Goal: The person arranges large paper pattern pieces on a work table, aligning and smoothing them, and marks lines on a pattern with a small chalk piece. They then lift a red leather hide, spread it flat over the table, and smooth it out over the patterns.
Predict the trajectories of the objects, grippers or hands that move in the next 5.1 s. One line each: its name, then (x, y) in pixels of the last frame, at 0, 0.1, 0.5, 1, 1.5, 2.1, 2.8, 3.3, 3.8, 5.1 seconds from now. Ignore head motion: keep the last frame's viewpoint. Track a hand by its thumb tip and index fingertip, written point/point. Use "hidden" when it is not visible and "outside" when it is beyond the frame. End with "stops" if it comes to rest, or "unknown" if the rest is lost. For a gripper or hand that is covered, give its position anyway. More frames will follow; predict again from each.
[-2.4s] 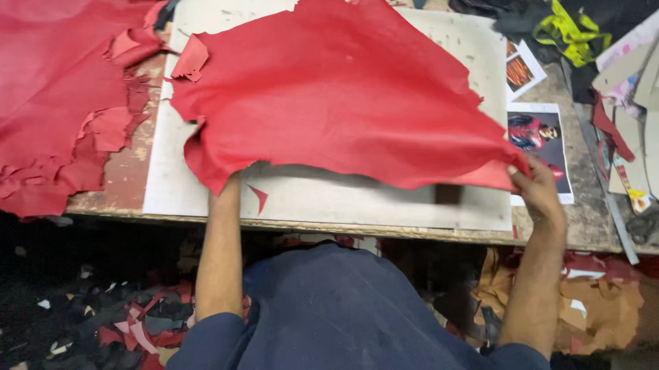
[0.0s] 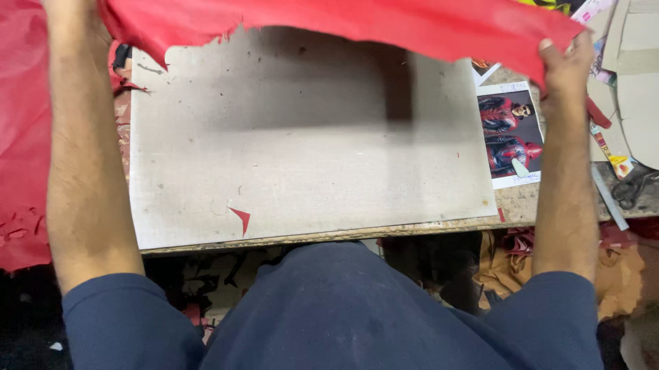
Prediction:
red leather hide: (329, 14) (318, 32) (308, 116) (308, 129) (305, 126) (303, 135) (314, 131) (315, 130) (313, 129) (316, 140)
right hand: (539, 39)/(559, 13) (514, 73)/(535, 51) (472, 175)/(474, 147) (468, 197)/(467, 169) (474, 203)/(473, 172) (423, 163)/(445, 140) (223, 190)/(203, 165) (224, 216)/(216, 176) (447, 179)/(475, 160) (199, 261)/(172, 215)

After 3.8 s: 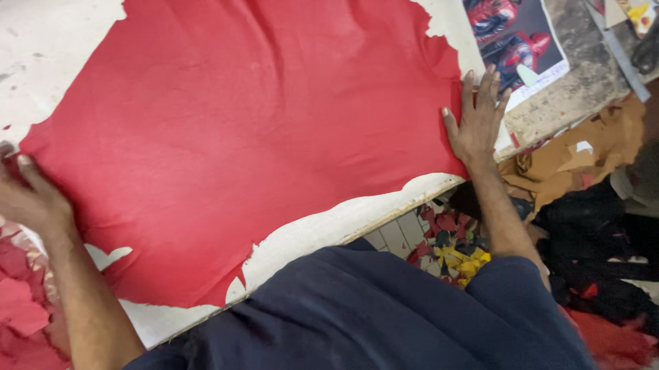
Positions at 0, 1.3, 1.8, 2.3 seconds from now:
left hand: (21, 162)/(15, 153) (7, 155)/(0, 147) outside outside
right hand: (440, 110)/(468, 73) (209, 321)/(149, 292) (298, 107)/(267, 73) (285, 6)/outside

